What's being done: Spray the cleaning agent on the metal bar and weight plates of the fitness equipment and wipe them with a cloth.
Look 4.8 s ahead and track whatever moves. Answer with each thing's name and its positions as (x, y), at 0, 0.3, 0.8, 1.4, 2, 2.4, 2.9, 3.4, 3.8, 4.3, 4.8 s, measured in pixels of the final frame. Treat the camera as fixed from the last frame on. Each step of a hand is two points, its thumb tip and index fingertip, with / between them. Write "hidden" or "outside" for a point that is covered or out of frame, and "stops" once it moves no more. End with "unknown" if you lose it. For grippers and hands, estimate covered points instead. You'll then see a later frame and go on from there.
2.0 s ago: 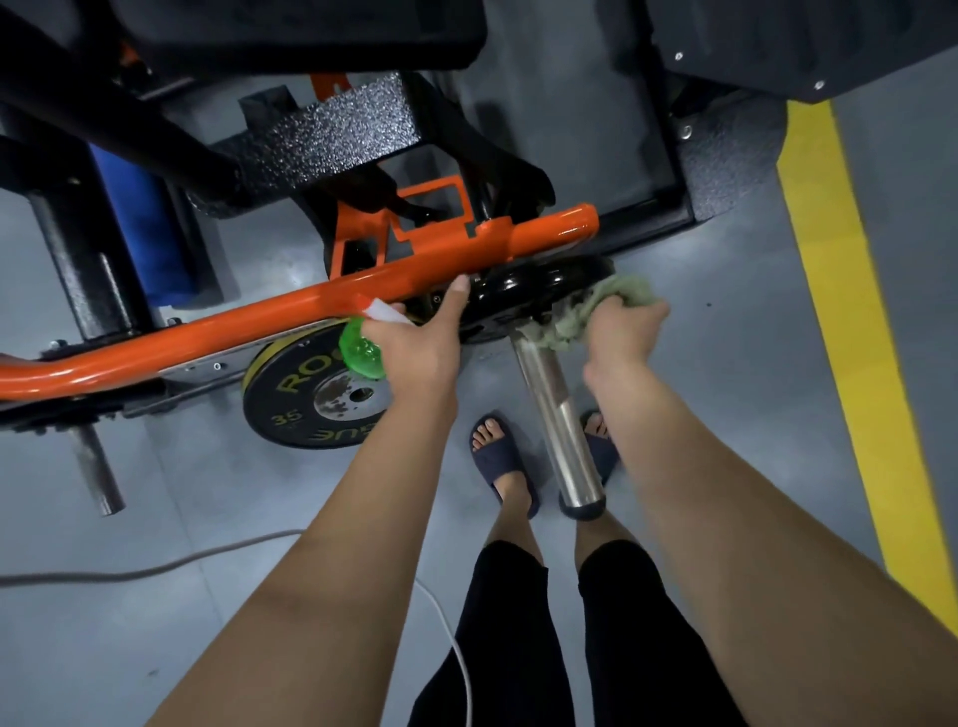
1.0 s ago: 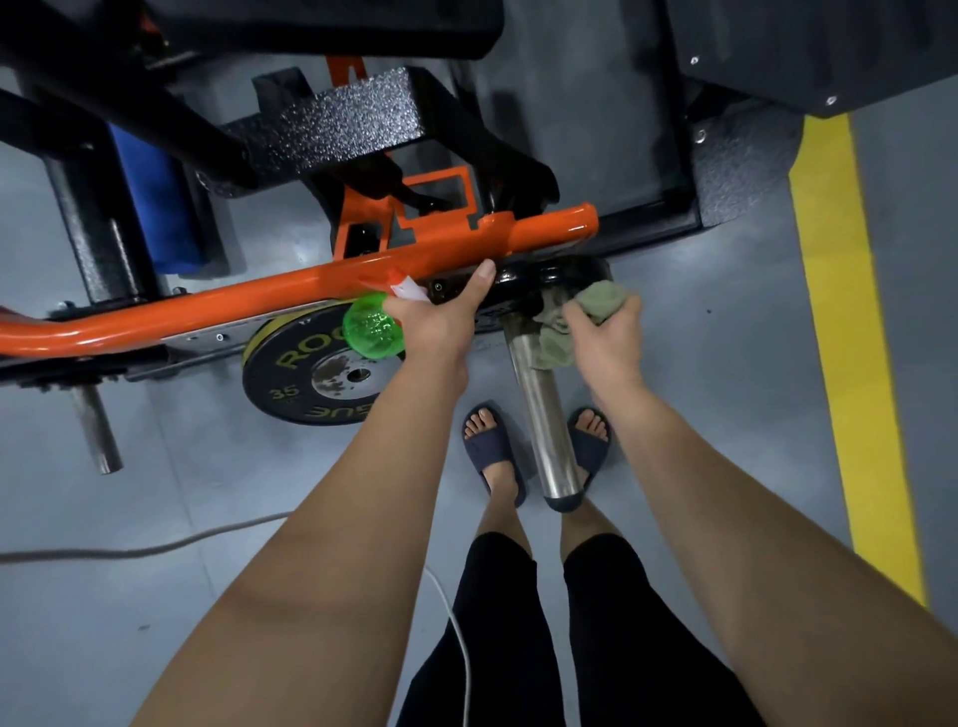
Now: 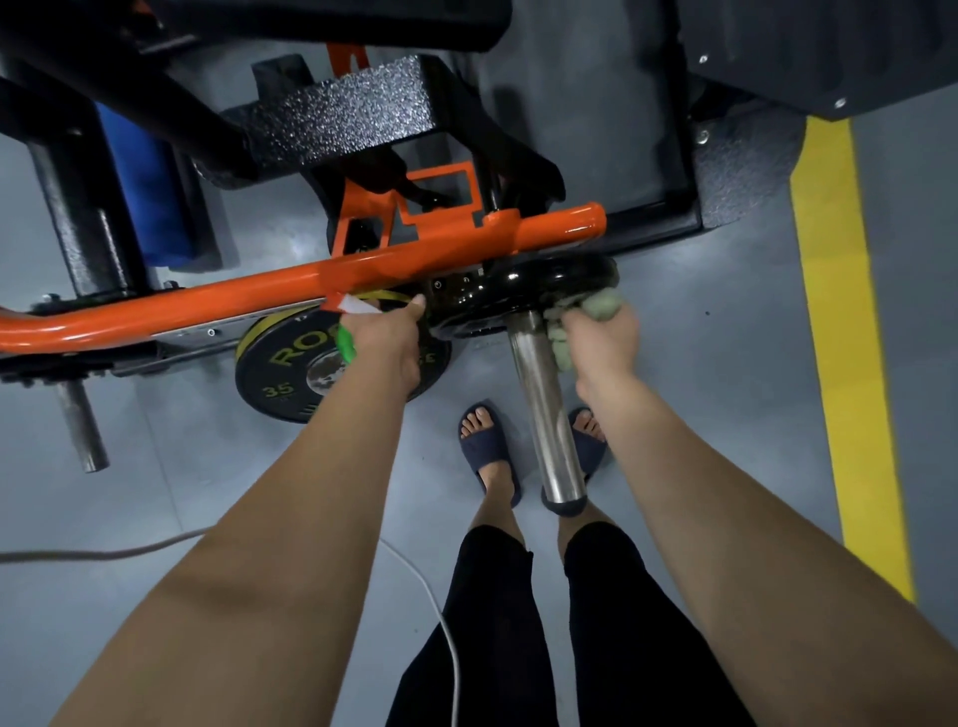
green spray bottle: (349, 333) (380, 343) (386, 335) (354, 361) (369, 322) (370, 323) (349, 357) (377, 336) (368, 330) (403, 363) (410, 339)
pale green cloth: (581, 318) (497, 332) (566, 318) (561, 308) (543, 311) (583, 306) (584, 312) (591, 310) (603, 305) (583, 299) (615, 319)
left hand: (424, 290)/(369, 307) (489, 276)/(417, 309) (497, 262)/(422, 310) (441, 335)/(375, 347) (508, 258)/(398, 284) (476, 274)/(409, 295) (429, 289)/(373, 326) (492, 264)/(400, 304) (430, 288)/(393, 308) (499, 259)/(413, 333) (472, 271)/(454, 300)
right hand: (567, 318)/(574, 306) (483, 346)/(494, 335) (533, 328)/(547, 317) (529, 315)/(553, 309) (526, 321)/(548, 305) (568, 312)/(589, 305) (577, 309)/(588, 300) (569, 323)/(580, 304) (586, 317)/(585, 304) (551, 319)/(554, 296) (622, 341)/(598, 318)

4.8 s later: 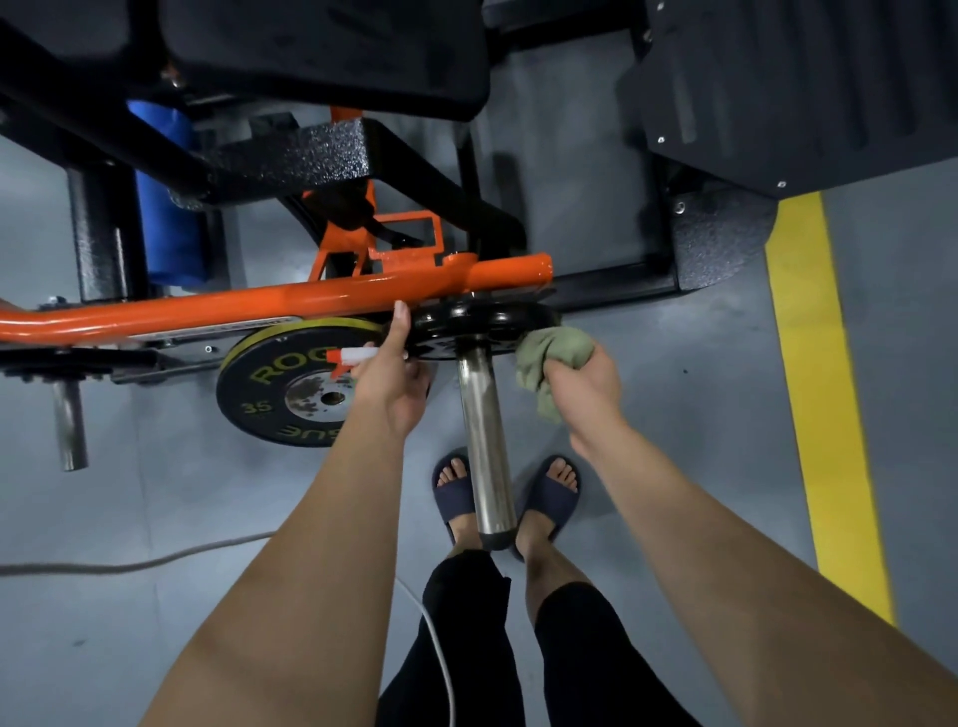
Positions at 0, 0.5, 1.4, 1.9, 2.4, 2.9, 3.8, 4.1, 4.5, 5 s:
green spray bottle: (353, 358) (322, 380) (317, 378) outside hidden outside outside outside (371, 570) (312, 427)
pale green cloth: (549, 358) (541, 356) (552, 357) (313, 691) hidden hidden outside outside (301, 694) (388, 526)
left hand: (413, 301)/(403, 328) (378, 329)/(345, 345) (381, 327)/(358, 350) outside/(393, 628) unknown
right hand: (553, 378)/(537, 356) (539, 370)/(534, 347) (552, 368)/(573, 360) (273, 717)/(327, 626) unknown

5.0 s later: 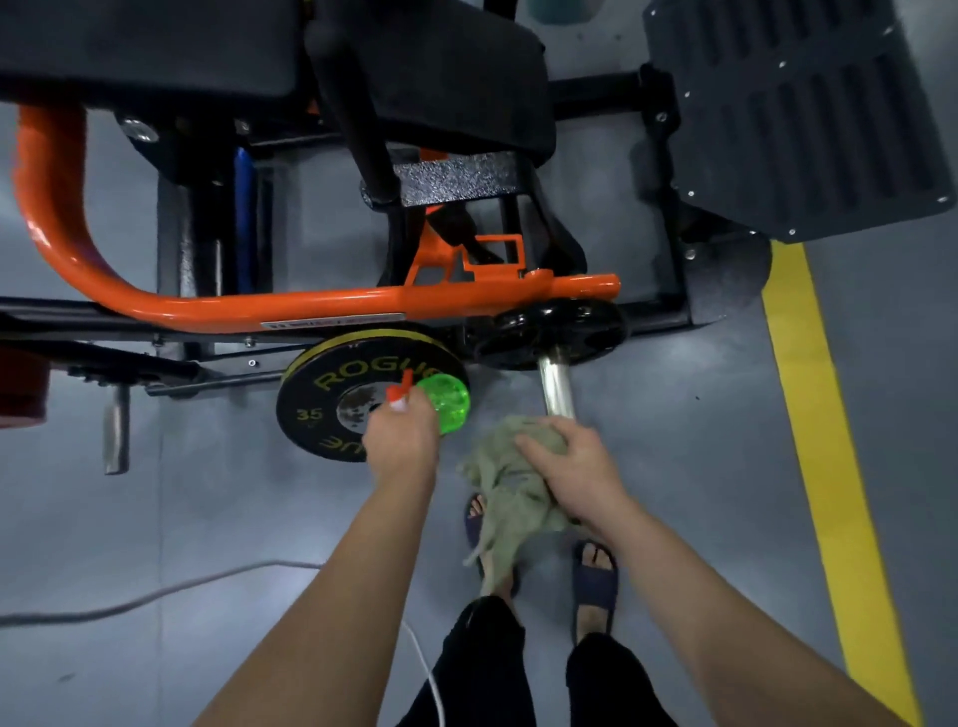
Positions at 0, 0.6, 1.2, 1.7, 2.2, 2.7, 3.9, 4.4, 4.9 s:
green spray bottle: (436, 402) (407, 410) (400, 396) (408, 405) (433, 418) (434, 454) (469, 492) (457, 465) (425, 437)
pale green cloth: (512, 483) (553, 396) (560, 391) (546, 386) (528, 384) (573, 407) (575, 486) (521, 414) (577, 385)
left hand: (410, 388)/(417, 410) (392, 408)/(398, 418) (391, 399)/(398, 411) (398, 406)/(398, 411) (423, 418)/(425, 426) (427, 459)/(429, 460) (453, 516)/(461, 503) (442, 487)/(448, 475) (416, 455)/(420, 448)
right hand: (519, 438)/(523, 437) (543, 372)/(578, 391) (547, 370)/(563, 375) (574, 344)/(538, 373) (520, 391)/(523, 380) (576, 418)/(573, 412) (595, 467)/(573, 466) (526, 437)/(541, 411) (573, 376)/(555, 381)

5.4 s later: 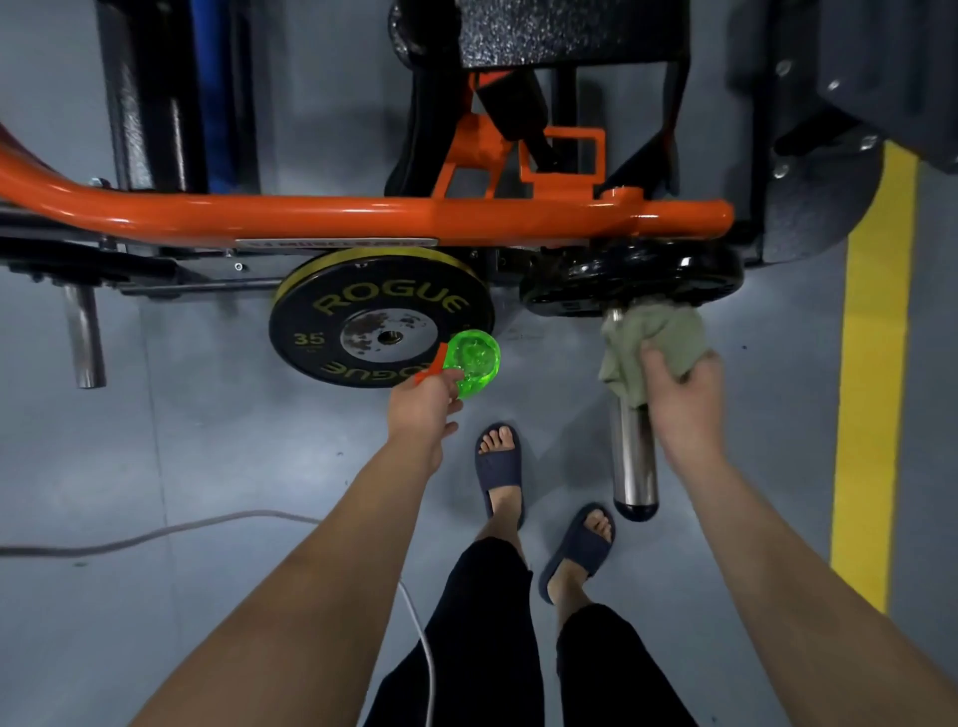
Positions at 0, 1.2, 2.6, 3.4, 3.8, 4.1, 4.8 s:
green spray bottle: (467, 363) (499, 446) (511, 424) (502, 470) (512, 472) (477, 462) (483, 401)
pale green cloth: (651, 345) (634, 484) (651, 509) (613, 519) (585, 482) (645, 362) (623, 345)
left hand: (452, 388)/(463, 372) (487, 475)/(497, 459) (504, 449)/(503, 430) (503, 485)/(492, 479) (504, 491)/(502, 494) (470, 478)/(470, 482) (473, 419)/(468, 411)
right hand: (646, 344)/(653, 343) (650, 503)/(629, 479) (668, 526)/(632, 493) (599, 520)/(588, 513) (560, 496)/(551, 501) (692, 365)/(694, 349) (633, 331)/(593, 356)

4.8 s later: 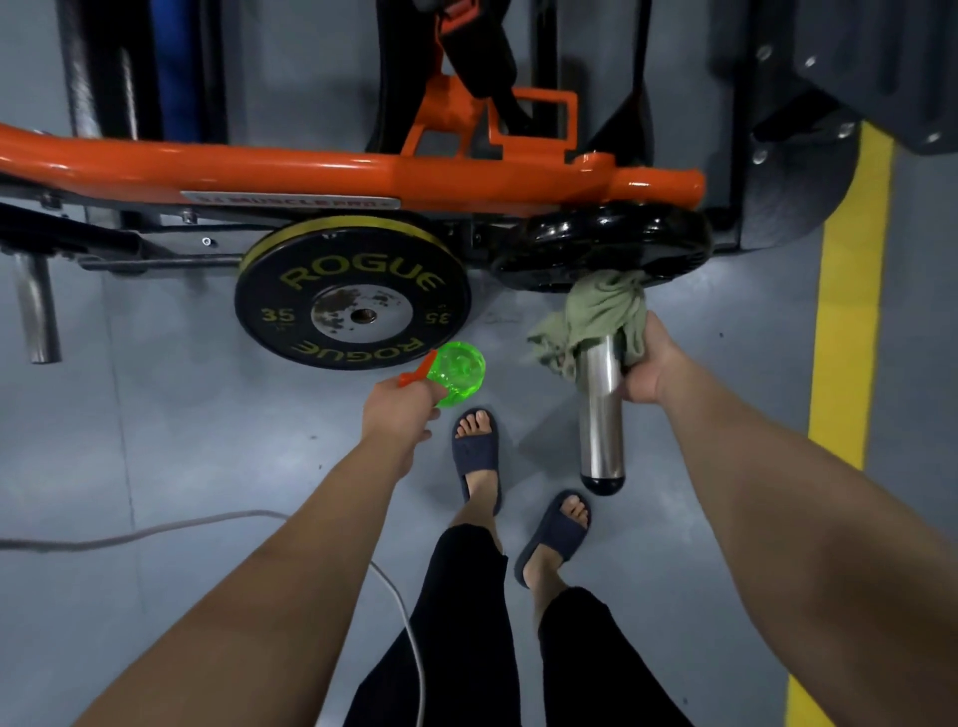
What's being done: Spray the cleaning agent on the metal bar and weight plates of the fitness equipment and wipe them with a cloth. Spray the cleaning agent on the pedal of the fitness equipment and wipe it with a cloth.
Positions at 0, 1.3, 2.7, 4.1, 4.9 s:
green spray bottle: (451, 373) (456, 441) hidden outside outside
pale green cloth: (594, 318) (569, 312) hidden outside hidden
left hand: (440, 391)/(436, 384) (449, 463)/(453, 461) unknown
right hand: (604, 303)/(563, 329) (574, 362)/(559, 335) unknown

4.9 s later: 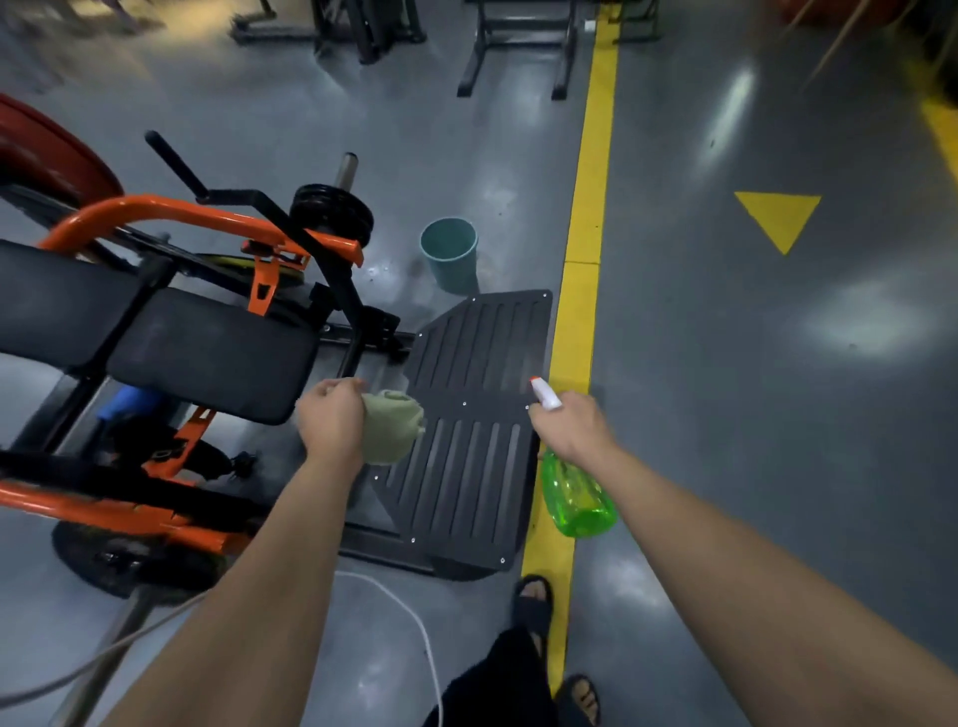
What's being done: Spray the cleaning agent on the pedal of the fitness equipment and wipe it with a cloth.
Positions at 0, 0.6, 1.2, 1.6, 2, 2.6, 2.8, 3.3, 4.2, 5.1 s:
green spray bottle: (572, 483) (595, 370) (598, 409) (572, 421) (559, 428) stops
pale green cloth: (389, 426) (475, 360) (529, 380) (513, 389) (517, 389) (521, 389) (527, 373) (543, 318) (475, 328) (509, 317)
left hand: (361, 386)/(364, 385) (453, 329)/(455, 336) (552, 368)/(520, 359) (530, 373)/(530, 372) (535, 374)/(533, 374) (545, 354)/(540, 353) (506, 359)/(511, 353) (523, 347)/(499, 346) (526, 343)/(502, 337) (527, 349)/(506, 341)
right hand: (538, 406)/(539, 423) (580, 328)/(587, 335) (591, 391)/(593, 384) (577, 412)/(578, 413) (558, 413)/(563, 416) (570, 361)/(561, 349) (542, 389)/(529, 358) (559, 308)/(545, 300) (476, 311)/(471, 310) (529, 300)/(528, 295)

